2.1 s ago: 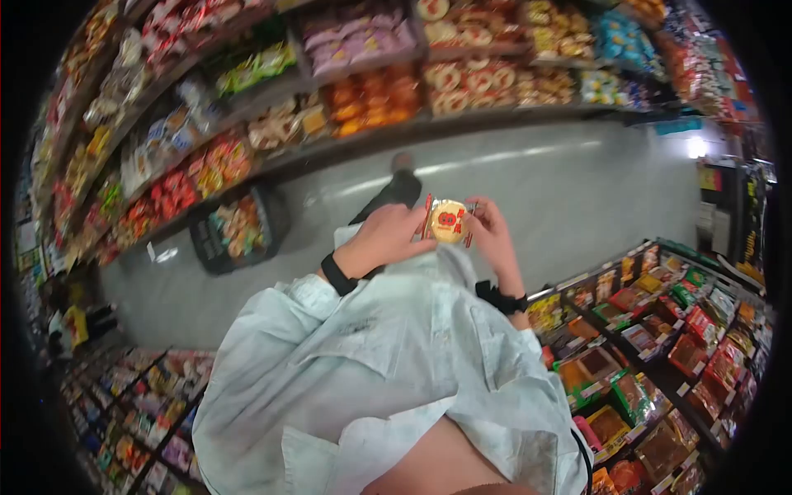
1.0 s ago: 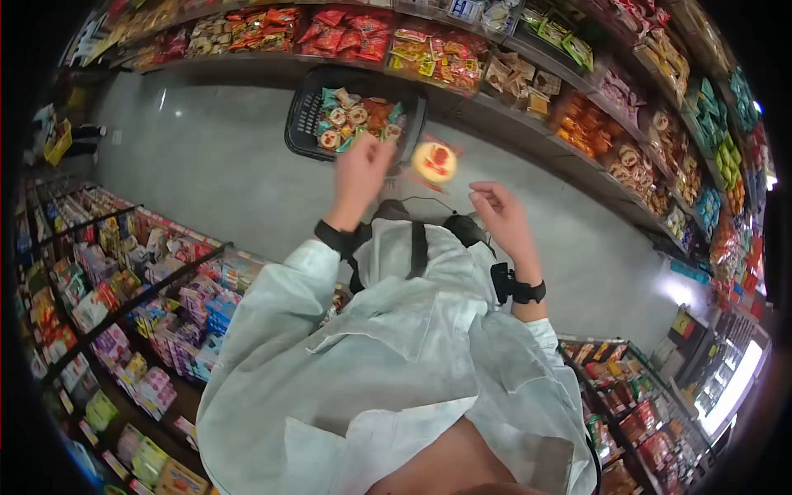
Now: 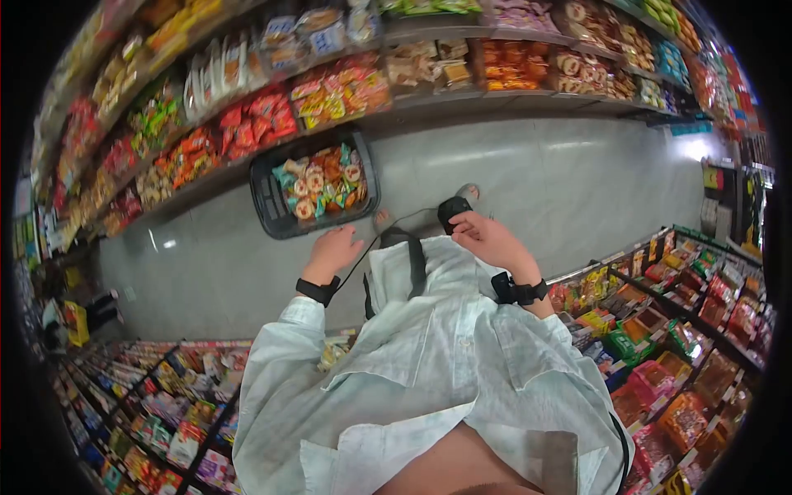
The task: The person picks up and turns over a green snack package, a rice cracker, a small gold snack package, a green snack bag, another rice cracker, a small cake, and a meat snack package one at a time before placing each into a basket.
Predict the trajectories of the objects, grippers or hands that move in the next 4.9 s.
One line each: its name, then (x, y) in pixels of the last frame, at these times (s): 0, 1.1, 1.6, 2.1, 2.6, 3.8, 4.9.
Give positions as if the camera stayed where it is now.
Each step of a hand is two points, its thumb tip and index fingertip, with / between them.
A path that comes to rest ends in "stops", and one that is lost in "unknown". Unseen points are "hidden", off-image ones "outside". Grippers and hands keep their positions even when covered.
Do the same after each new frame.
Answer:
round rice cracker in red and clear wrapper: hidden hidden hidden hidden (606, 34) (562, 171) hidden
left hand: (361, 243)/(353, 233) (590, 191)/(580, 183) (603, 98)/(598, 92) (568, 59)/(557, 51) (605, 84)/(593, 80) (563, 191)/(544, 182) (442, 224)/(434, 232)
right hand: (457, 236)/(455, 223) (591, 213)/(586, 211) (622, 124)/(619, 123) (623, 63)/(618, 57) (604, 36)/(598, 28) (554, 149)/(552, 150) (365, 201)/(353, 200)

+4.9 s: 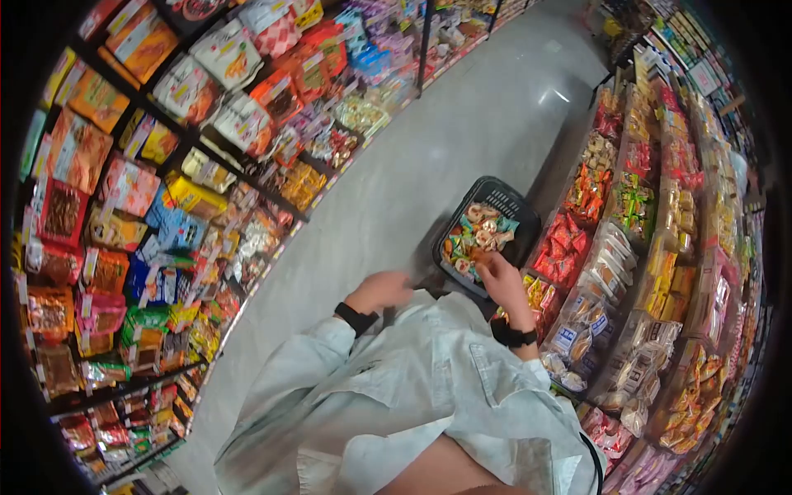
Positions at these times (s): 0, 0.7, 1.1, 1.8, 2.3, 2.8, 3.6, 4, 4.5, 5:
white and red meat snack pouch: (271, 25) (271, 25) (271, 25) (271, 25) (271, 25) (275, 22) (326, 34) (398, 9) (423, 16) (433, 9)
left hand: (412, 292)/(409, 282) (350, 308)/(344, 309) (361, 228)/(354, 227) (329, 123)/(327, 123) (271, 49)/(259, 51) (272, 39)/(272, 43) (337, 44)/(323, 46) (414, 36)/(401, 21) (430, 37)/(424, 42) (445, 42)/(449, 46)
right hand: (480, 267)/(484, 261) (382, 241)/(380, 233) (387, 194)/(383, 189) (384, 126)/(387, 123) (342, 81)/(343, 79) (329, 46)/(325, 40) (343, 36)/(338, 42) (399, 17)/(386, 27) (438, 17)/(428, 26) (465, 21)/(458, 25)

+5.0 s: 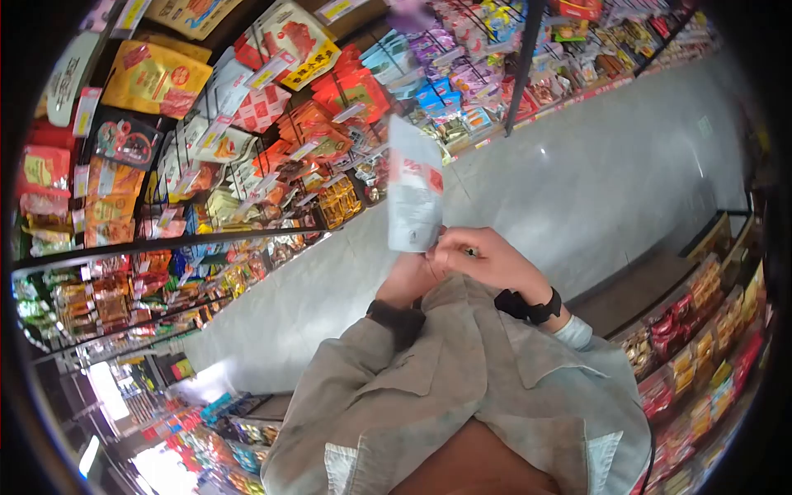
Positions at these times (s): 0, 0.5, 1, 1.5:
white and red meat snack pouch: (415, 188) (389, 169) (268, 162) (263, 142)
left hand: (433, 235)/(449, 230) (380, 208)/(395, 208) (274, 202)/(278, 194) (266, 181)/(268, 177)
right hand: (443, 259)/(436, 253) (413, 186)/(413, 175) (290, 178)/(289, 163) (284, 153)/(281, 139)

